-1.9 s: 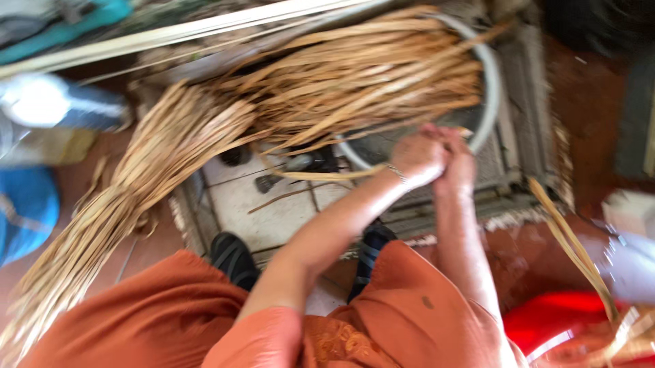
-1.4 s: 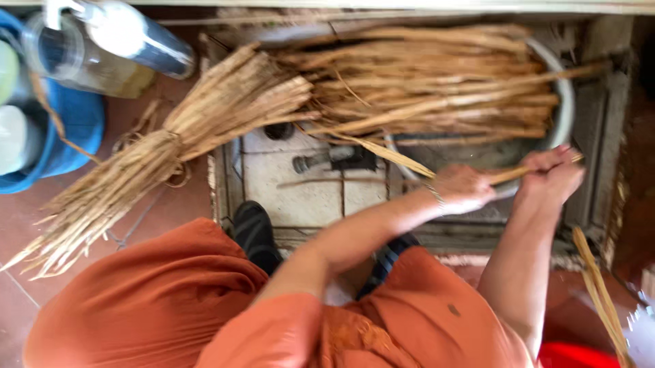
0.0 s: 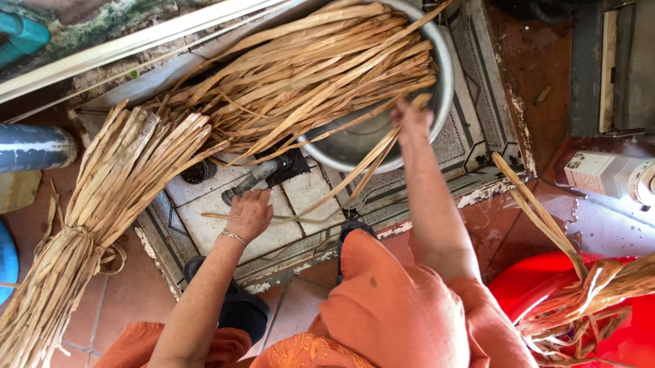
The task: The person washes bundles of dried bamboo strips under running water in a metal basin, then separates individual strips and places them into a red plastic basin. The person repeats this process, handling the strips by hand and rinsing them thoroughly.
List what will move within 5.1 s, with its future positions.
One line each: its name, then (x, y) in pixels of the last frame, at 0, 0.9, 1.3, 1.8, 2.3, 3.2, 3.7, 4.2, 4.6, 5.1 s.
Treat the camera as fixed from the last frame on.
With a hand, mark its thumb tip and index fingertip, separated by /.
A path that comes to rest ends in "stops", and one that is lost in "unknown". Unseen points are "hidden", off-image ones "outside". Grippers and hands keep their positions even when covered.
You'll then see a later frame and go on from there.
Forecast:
bunch of dried tan strips: (377, 153) (383, 154) (418, 135) (429, 148) (380, 159) (395, 166) (410, 149) (452, 151) (445, 142) (472, 131)
left hand: (268, 209)/(269, 194) (382, 122)/(383, 132) (407, 146)/(401, 157) (332, 197)/(328, 198) (273, 203)/(275, 187) (320, 194)/(334, 171) (408, 124)/(401, 133) (445, 160)/(434, 157) (393, 180)/(384, 180) (321, 198)/(325, 190)
right hand: (402, 90)/(403, 92) (392, 111)/(387, 108) (454, 94)/(449, 95) (536, 97)/(527, 87) (426, 100)/(425, 97) (414, 109)/(420, 103) (416, 118)/(411, 109) (528, 120)/(516, 119) (568, 86)/(555, 87) (652, 72)/(634, 69)

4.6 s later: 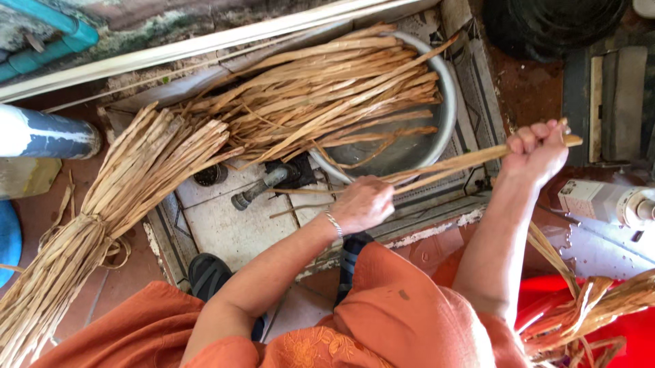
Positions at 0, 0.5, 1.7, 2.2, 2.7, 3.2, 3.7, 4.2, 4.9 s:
bunch of dried tan strips: (445, 169) (471, 162) (398, 174) (411, 164) (452, 164) (471, 162) (472, 173) (396, 176) (406, 175)
left hand: (393, 201)/(385, 200) (322, 214)/(327, 207) (358, 162)/(352, 147) (418, 148)/(407, 163) (418, 190)/(412, 185) (347, 217)/(342, 216) (281, 213)/(278, 211) (278, 217)/(279, 202) (346, 183)/(346, 164)
right hand: (562, 125)/(549, 125) (639, 118)/(623, 114) (385, 131)/(387, 133) (438, 126)/(428, 127) (551, 131)/(542, 133) (586, 129)/(579, 125) (578, 131)/(574, 123) (422, 129)/(426, 123) (411, 131)/(426, 120)

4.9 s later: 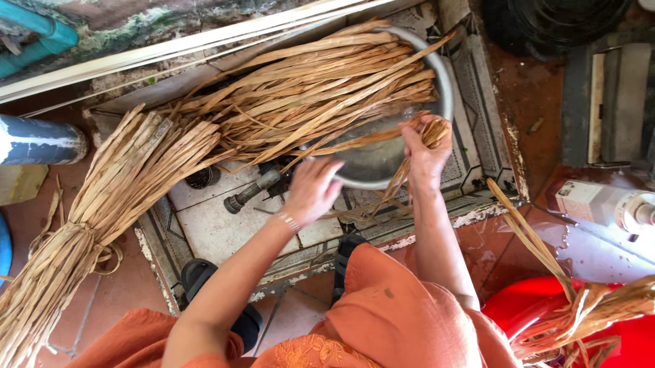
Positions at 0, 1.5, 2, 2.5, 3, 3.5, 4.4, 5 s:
bunch of dried tan strips: (403, 172) (460, 151) (461, 150) (383, 167) (391, 175) (393, 171) (442, 139) (398, 120)
left hand: (343, 181)/(342, 161) (366, 211)/(360, 210) (289, 213)/(287, 213) (287, 228)/(292, 209) (325, 202)/(328, 195) (384, 131)/(386, 126) (333, 194)/(330, 200) (392, 195)/(378, 93)
right hand: (407, 128)/(423, 117) (577, 107)/(562, 104) (564, 98)/(546, 95) (420, 106)/(414, 113) (410, 118)/(415, 117) (390, 127)/(385, 126) (547, 82)/(542, 83) (431, 52)/(418, 34)

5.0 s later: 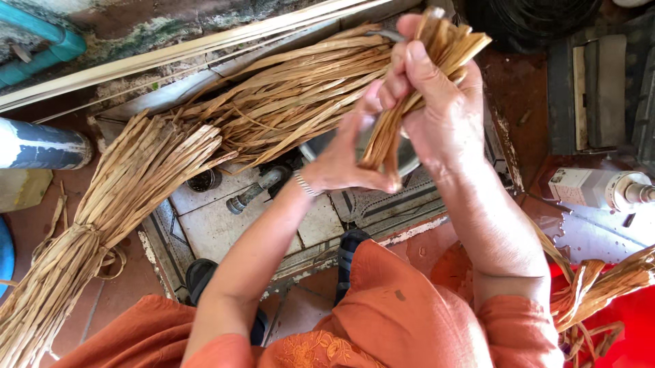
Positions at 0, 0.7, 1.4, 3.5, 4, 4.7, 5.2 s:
bunch of dried tan strips: (394, 118) (422, 120) (359, 165) (492, 86) (511, 203) (638, 284) outside
left hand: (391, 193)/(373, 95) (330, 169)/(327, 150) (329, 168)/(330, 166) (340, 127)/(336, 137) (318, 142)/(331, 115) (293, 119)/(300, 107) (259, 113)/(264, 99)
right hand: (423, 48)/(409, 33) (525, 53)/(526, 52) (382, 160)/(385, 149) unknown

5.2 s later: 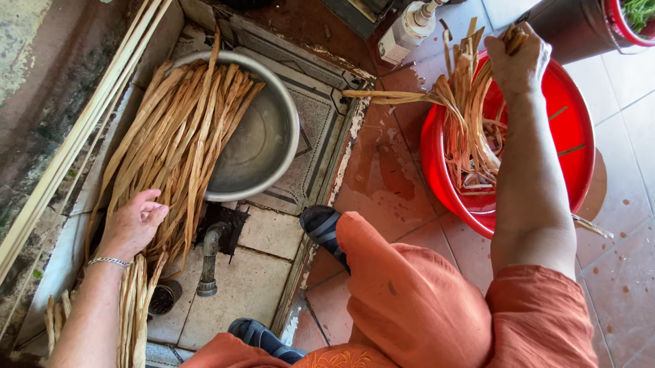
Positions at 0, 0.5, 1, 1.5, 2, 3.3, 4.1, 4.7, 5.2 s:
bunch of dried tan strips: (522, 51) (470, 118) stops
few long dried tan strips: (404, 97) (404, 97) (404, 97) (404, 99) (507, 63) (475, 108) (493, 128) stops
small bunch of dried tan strips: hidden hidden hidden hidden hidden hidden hidden (269, 147) (274, 162)
left hand: (167, 208)/(159, 194) (172, 210)/(164, 196) (169, 218)/(161, 206) (165, 232)/(156, 219) (172, 222)/(164, 209) (143, 243)/(131, 230) (202, 272)/(194, 261) (266, 201)/(249, 178) (269, 204)/(266, 200)
right hand: (492, 47)/(500, 47) (421, 97)/(418, 86) (405, 99)/(397, 83) (393, 102)/(387, 100) (557, 10)/(549, 4) (483, 65)/(484, 56) (277, 151)/(237, 124) (269, 164)/(262, 159) (269, 132)/(274, 128)

